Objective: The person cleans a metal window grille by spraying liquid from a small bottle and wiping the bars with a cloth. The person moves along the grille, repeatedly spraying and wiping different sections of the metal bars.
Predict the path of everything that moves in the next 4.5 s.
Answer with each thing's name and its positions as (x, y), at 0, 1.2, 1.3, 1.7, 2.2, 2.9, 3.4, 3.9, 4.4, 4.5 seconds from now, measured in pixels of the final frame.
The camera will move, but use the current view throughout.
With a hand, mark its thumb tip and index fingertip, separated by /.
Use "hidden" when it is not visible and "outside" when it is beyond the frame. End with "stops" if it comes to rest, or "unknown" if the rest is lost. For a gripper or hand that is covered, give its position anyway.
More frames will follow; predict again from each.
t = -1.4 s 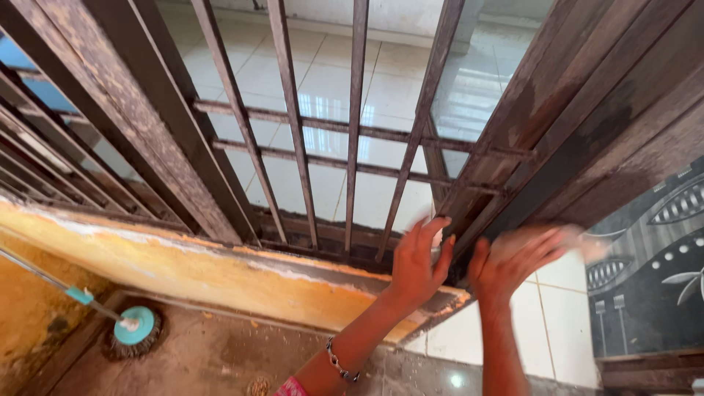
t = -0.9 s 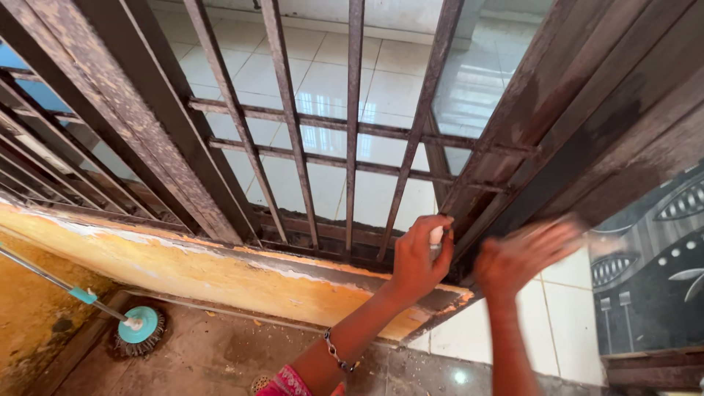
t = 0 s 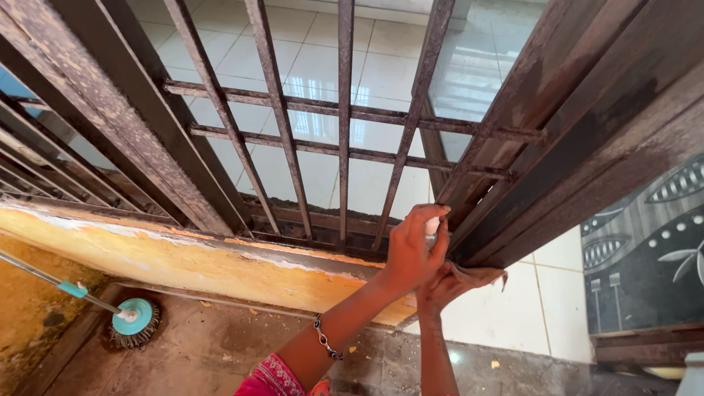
small clear spray bottle: (430, 235) (429, 236) (429, 237) (430, 239) (430, 242) (335, 275) (345, 281) (335, 279) (297, 261) (279, 260)
brown cleaning cloth: (480, 275) (472, 281) (469, 281) (455, 272) (453, 275) (411, 290) (419, 275) (414, 249) (377, 246) (399, 252)
left hand: (443, 225)/(440, 209) (442, 227)/(444, 209) (442, 226)/(442, 210) (444, 227)/(441, 210) (442, 230)/(446, 209) (352, 268)/(341, 245) (362, 274)/(353, 251) (351, 271)/(341, 249) (310, 251)/(299, 231) (293, 248)/(281, 230)
right hand: (463, 260)/(502, 268) (424, 271)/(461, 268) (416, 271)/(452, 262) (435, 280)/(441, 257) (440, 277)/(445, 254) (393, 301)/(425, 283) (413, 280)/(419, 271) (399, 286)/(405, 278) (382, 280)/(372, 251) (394, 286)/(389, 256)

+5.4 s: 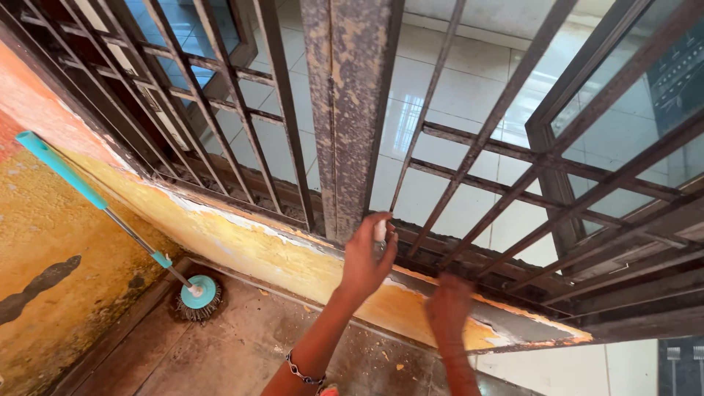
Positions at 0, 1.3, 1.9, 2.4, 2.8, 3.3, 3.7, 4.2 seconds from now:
small clear spray bottle: (380, 242) (436, 285) (427, 280) (416, 231) (422, 201) (415, 208) (409, 211) (412, 217)
brown cleaning cloth: (454, 275) (467, 285) (506, 293) (468, 264) (415, 252) (406, 257) (403, 263) (401, 273)
left hand: (392, 240)/(386, 217) (455, 283)/(443, 259) (443, 270)/(431, 251) (429, 216)/(420, 199) (445, 205)/(439, 168) (434, 215)/(442, 173) (423, 219)/(435, 174) (431, 222)/(432, 182)
right hand: (441, 296)/(443, 276) (479, 296)/(485, 284) (480, 303)/(506, 298) (452, 298)/(469, 268) (399, 284)/(410, 249) (388, 279)/(385, 243) (379, 282)/(382, 247) (378, 277)/(381, 252)

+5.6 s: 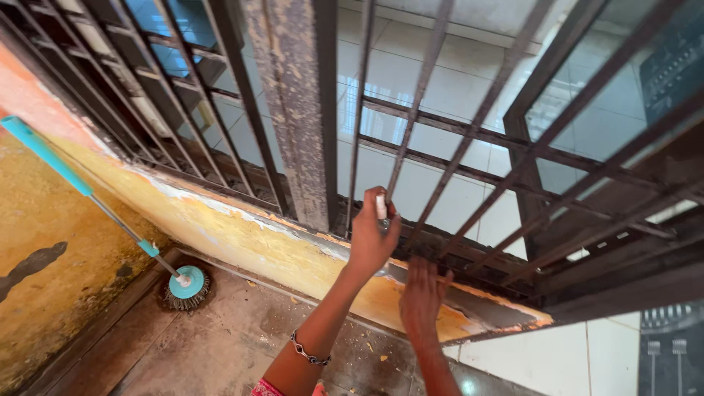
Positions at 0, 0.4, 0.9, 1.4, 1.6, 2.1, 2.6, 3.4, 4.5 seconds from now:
small clear spray bottle: (383, 219) (394, 248) (418, 276) (371, 267) (338, 261) (273, 243) (265, 236) (276, 229) (274, 234)
brown cleaning cloth: (425, 257) (457, 254) (492, 283) (471, 275) (458, 279) (396, 245) (307, 251) (326, 234) (328, 214)
left hand: (396, 213)/(384, 190) (402, 246)/(388, 214) (422, 272)/(422, 248) (383, 267)/(379, 239) (352, 258)/(345, 230) (294, 240)/(277, 218) (283, 233)/(272, 210) (288, 228)/(282, 208) (288, 233)/(278, 213)
right hand: (417, 281)/(422, 254) (446, 290)/(447, 270) (475, 294)/(495, 276) (456, 288)/(469, 281) (438, 296)/(456, 274) (374, 268)/(383, 245) (310, 259)/(324, 226) (311, 257)/(333, 222) (317, 241)/(324, 207)

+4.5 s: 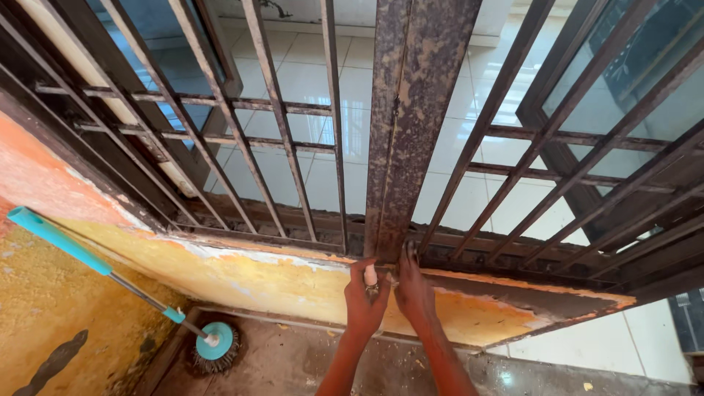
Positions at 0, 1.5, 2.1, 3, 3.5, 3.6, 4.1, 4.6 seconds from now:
small clear spray bottle: (372, 287) (363, 297) (362, 272) (363, 315) (339, 281) (331, 280) (340, 284) (371, 304)
brown cleaning cloth: (408, 253) (418, 203) (434, 182) (411, 245) (396, 263) (416, 243) (392, 266) (411, 293)
left hand: (385, 283)/(371, 264) (375, 288)/(365, 270) (379, 260)/(362, 241) (378, 300)/(361, 283) (354, 272)/(344, 253) (348, 274)/(339, 254) (358, 276)/(346, 253) (395, 295)/(370, 265)
right hand: (401, 284)/(404, 247) (420, 226)/(434, 193) (442, 195)/(435, 178) (399, 252)/(390, 245) (399, 260)/(403, 251) (404, 250)/(410, 234) (377, 273)/(383, 263) (410, 306)/(397, 293)

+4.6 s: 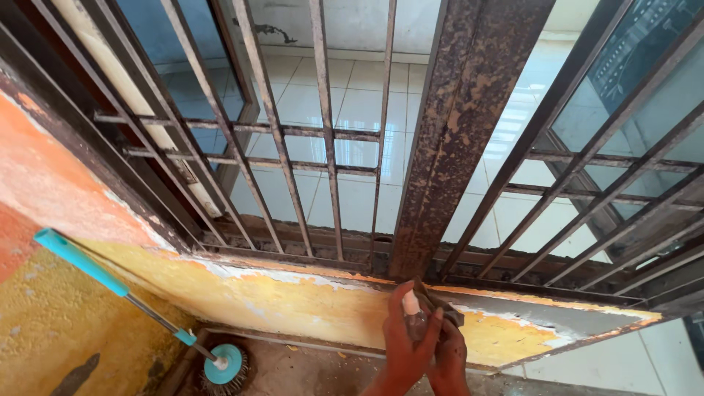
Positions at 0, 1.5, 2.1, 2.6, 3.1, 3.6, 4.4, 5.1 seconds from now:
small clear spray bottle: (415, 319) (405, 311) (390, 330) (381, 313) (364, 298) (367, 296) (343, 296) (340, 297)
brown cleaning cloth: (442, 307) (483, 309) (475, 314) (452, 196) (447, 199) (437, 227) (454, 201) (469, 179)
left hand: (438, 309)/(411, 280) (421, 293)/(405, 288) (399, 318)/(391, 308) (399, 294)/(382, 287) (378, 289)/(371, 271) (380, 280)/(367, 264) (358, 288)/(340, 267) (354, 284)/(336, 262)
right hand: (443, 320)/(427, 308) (478, 314)/(487, 303) (467, 316)/(488, 302) (410, 218)/(430, 190) (413, 230)/(421, 204) (411, 249)/(415, 228) (415, 227)/(437, 206) (437, 210)/(444, 184)

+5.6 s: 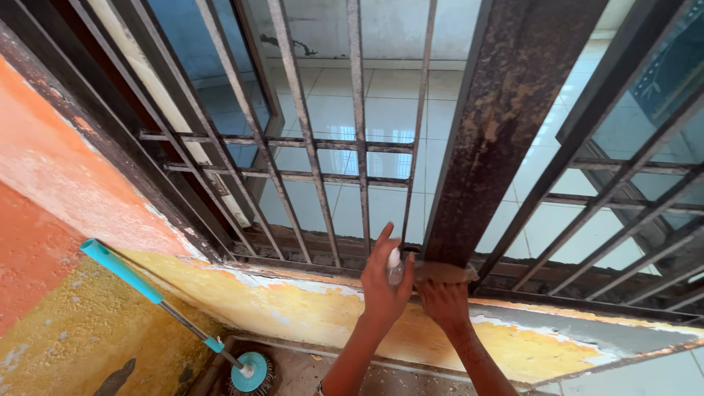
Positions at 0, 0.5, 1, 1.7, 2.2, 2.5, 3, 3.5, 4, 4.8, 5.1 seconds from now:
small clear spray bottle: (395, 271) (404, 259) (402, 250) (401, 256) (393, 252) (389, 285) (407, 320) (474, 324) (521, 323) (512, 306) (516, 304)
brown cleaning cloth: (444, 273) (478, 173) (457, 255) (461, 236) (452, 196) (460, 246) (454, 275) (462, 293) (469, 203) (449, 184) (455, 222)
left hand: (407, 259)/(396, 242) (421, 252)/(403, 227) (417, 248)/(401, 222) (411, 255)/(398, 223) (404, 256)/(392, 224) (402, 280)/(391, 254) (420, 300)/(427, 280) (452, 307)/(451, 282) (506, 247)/(521, 212) (476, 233)/(481, 198) (481, 238)/(506, 221)
right hand: (419, 285)/(423, 274) (439, 199)/(462, 178) (442, 274)/(435, 259) (433, 226)/(455, 222) (423, 214)/(440, 198) (438, 263)/(444, 255) (449, 279)/(468, 254) (473, 329)/(483, 298) (523, 318)/(529, 293) (504, 301)/(516, 274) (531, 291)/(551, 245)

